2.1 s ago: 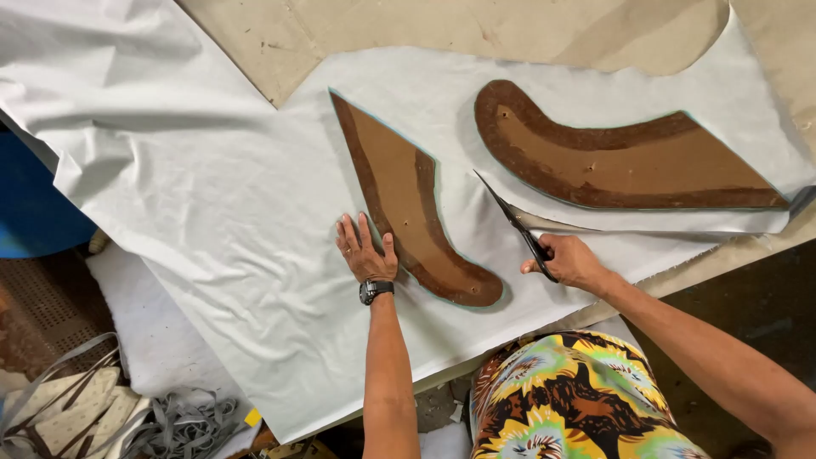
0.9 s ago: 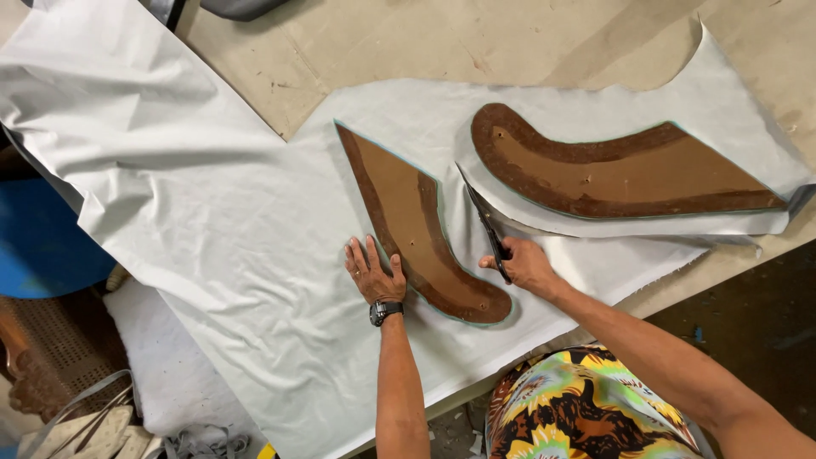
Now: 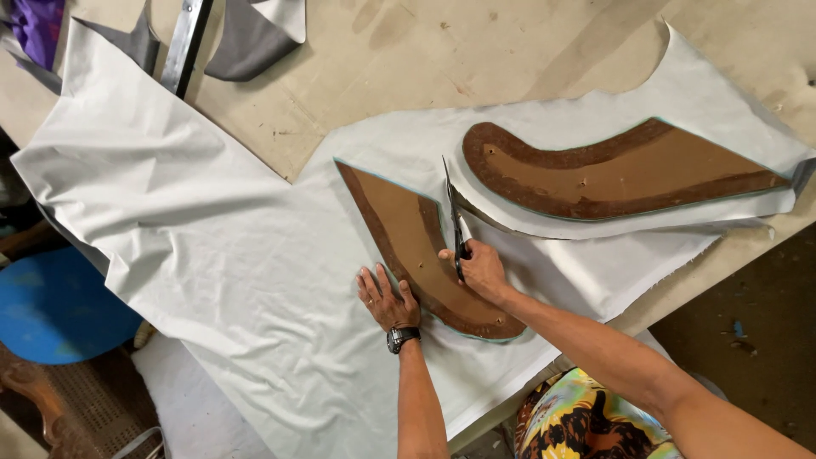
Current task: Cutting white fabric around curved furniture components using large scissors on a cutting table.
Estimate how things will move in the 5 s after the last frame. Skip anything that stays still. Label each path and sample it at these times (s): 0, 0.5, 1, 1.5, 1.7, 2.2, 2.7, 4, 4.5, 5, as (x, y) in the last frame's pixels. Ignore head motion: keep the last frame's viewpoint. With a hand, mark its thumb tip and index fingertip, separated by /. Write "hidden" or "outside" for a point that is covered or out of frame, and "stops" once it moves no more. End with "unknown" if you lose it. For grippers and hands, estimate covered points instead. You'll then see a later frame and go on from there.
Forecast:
large black scissors: (455, 223) (444, 213) (434, 205) (423, 194) (420, 187) (408, 174) (414, 167) outside outside outside
left hand: (405, 279)/(377, 263) (399, 281)/(376, 263) (398, 281)/(377, 263) (398, 283)/(377, 266) (397, 284)/(377, 267) (396, 286)/(376, 267) (403, 296)/(384, 276) outside (746, 87)/(693, 119) (733, 84)/(689, 121)
right hand: (438, 252)/(458, 267) (421, 236)/(441, 255) (406, 218)/(422, 240) (392, 205)/(406, 228) (391, 194)/(403, 220) (379, 172)/(385, 196) (387, 172)/(389, 193) outside outside outside

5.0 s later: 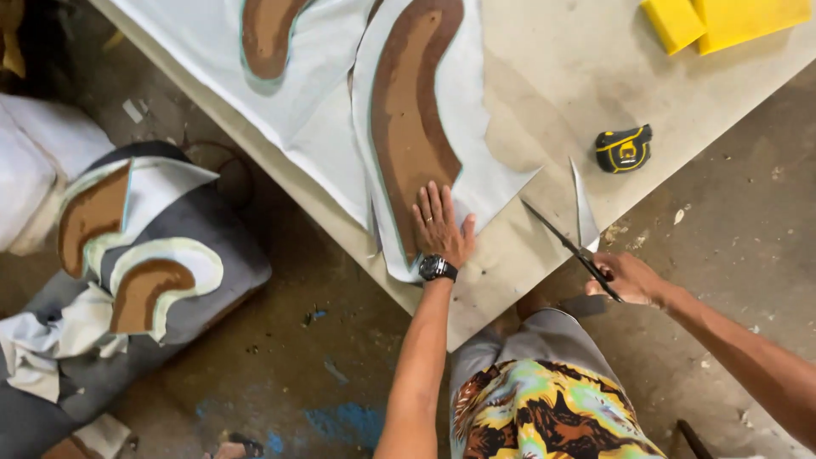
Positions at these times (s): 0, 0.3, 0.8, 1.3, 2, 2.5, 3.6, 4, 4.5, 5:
large black scissors: (574, 250) (557, 232) (550, 225) (542, 225) (518, 210) (504, 199) (475, 176) (468, 165) (464, 157) (452, 150)
left hand: (473, 214)/(444, 187) (473, 216)/(443, 187) (475, 210)/(446, 182) (476, 212)/(447, 184) (475, 212)/(445, 184) (474, 212)/(445, 184) (445, 218)/(442, 197) (436, 216)/(442, 201) (425, 209)/(442, 204) (406, 124)/(411, 113)
right hand: (581, 292)/(596, 281) (562, 269)/(582, 260) (560, 262)/(582, 255) (548, 263)/(570, 260) (518, 248)/(540, 249) (495, 231)/(519, 237) (462, 207)/(482, 217) (454, 195)/(473, 208) (449, 187)/(465, 196) (429, 176)/(449, 193)

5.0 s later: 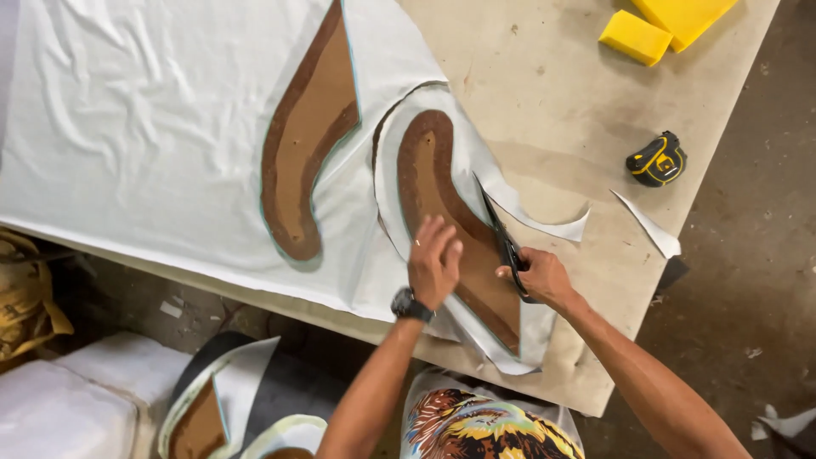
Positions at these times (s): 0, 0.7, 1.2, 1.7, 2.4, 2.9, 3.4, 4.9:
large black scissors: (502, 237) (487, 227) (477, 216) (475, 198) (487, 182) (503, 143) (502, 134) (620, 235)
left hand: (458, 243)/(454, 229) (431, 180)/(429, 151) (429, 180)/(428, 150) (428, 179)/(428, 150) (428, 177)/(428, 149) (429, 176)/(428, 146) (429, 177)/(428, 145) (530, 450)/(535, 427)
right hand: (496, 271)/(520, 275) (471, 262)/(494, 270) (459, 245)/(481, 258) (455, 227)/(475, 242) (474, 220)/(498, 226) (508, 186)/(532, 179) (506, 178)/(534, 166) (613, 277)/(632, 272)

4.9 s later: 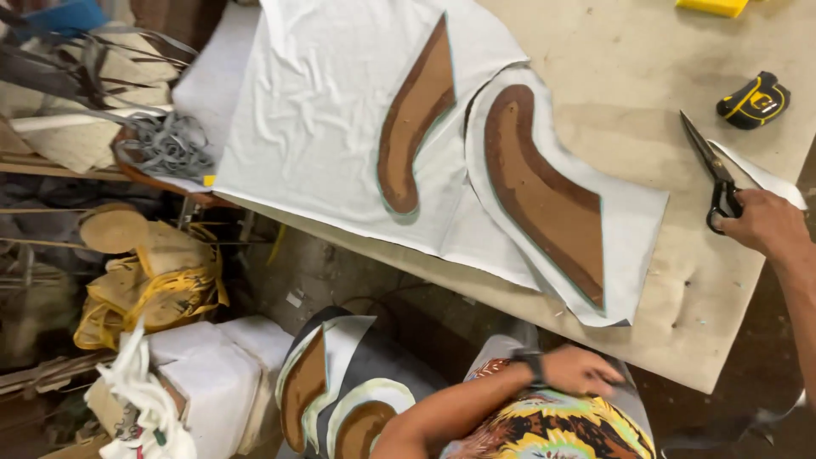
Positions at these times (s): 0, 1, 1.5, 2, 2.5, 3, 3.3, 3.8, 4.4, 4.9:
curved brown panel with white fabric backing: (541, 201) (544, 193) (576, 149) (604, 13) (442, 3) stops
curved brown panel: (412, 117) (412, 117) (412, 117) (412, 117) (412, 117) (412, 117) (412, 117) (412, 117) (417, 152) (417, 161)
left hand: (614, 392)/(624, 380) (486, 98)/(483, 89) (491, 66)/(484, 75) outside (444, 10)/(444, 3) (380, 157)/(375, 152) (373, 170)/(372, 160) (380, 141)/(375, 131) (401, 175)/(393, 169) (401, 186)/(392, 180)
right hand: (713, 221)/(739, 219) (614, 268)/(627, 290) (651, 251)/(676, 260) (685, 98)/(691, 110) (665, 129)/(656, 143) (462, 247)/(468, 239) (515, 270)/(537, 267) (446, 233)/(453, 235) (439, 233)/(453, 235) (461, 235)/(477, 235)

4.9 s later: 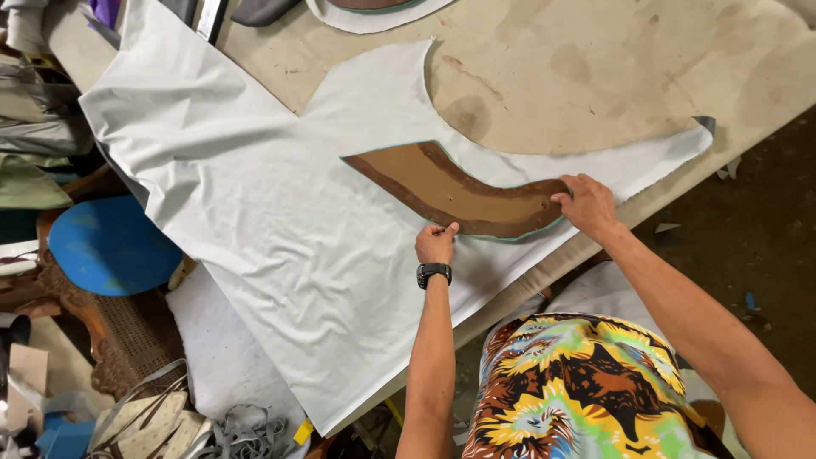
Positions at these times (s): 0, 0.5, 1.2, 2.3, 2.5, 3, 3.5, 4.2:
left hand: (458, 227)/(444, 233) (460, 227)/(447, 234) (456, 231)/(441, 236) (461, 228)/(446, 235) (464, 231)/(448, 238) (530, 278)/(517, 282) (530, 276)/(516, 276) (464, 233)/(457, 237)
right hand: (553, 194)/(561, 179) (552, 191)/(563, 175) (549, 199)/(562, 178) (553, 195)/(565, 174) (557, 198)/(569, 177) (577, 224)/(591, 206) (575, 196)/(585, 196) (583, 186)/(588, 189)

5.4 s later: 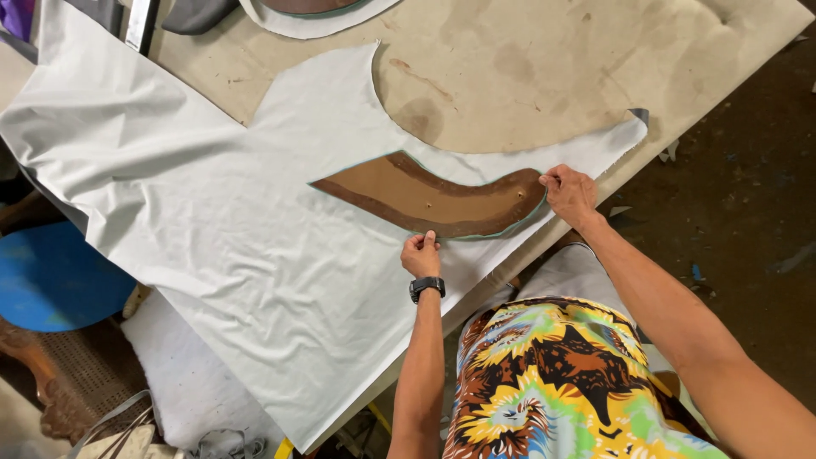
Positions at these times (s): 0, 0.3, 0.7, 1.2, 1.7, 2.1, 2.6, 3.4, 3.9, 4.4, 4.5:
large black scissors: hidden hidden hidden outside outside (624, 184) (583, 212) (558, 211) (553, 219) (540, 226) (541, 227)
curved brown panel: (426, 199) (422, 199) (419, 197) (409, 182) stops
left hand: (432, 232)/(425, 237) (431, 231)/(424, 237) (427, 231)/(419, 235) (430, 240)/(407, 239) (515, 201)/(475, 201) (507, 263)/(481, 245) (518, 265)/(491, 246) (527, 264)/(492, 243) stops
right hand: (540, 177)/(546, 180) (539, 174)/(546, 180) (538, 174)/(544, 180) outside (652, 12)/outside (665, 228)/(666, 214) (624, 232)/(627, 202) (599, 228)/(591, 201) (592, 237)/(595, 208) (576, 249)/(580, 222) (576, 249)/(582, 224)

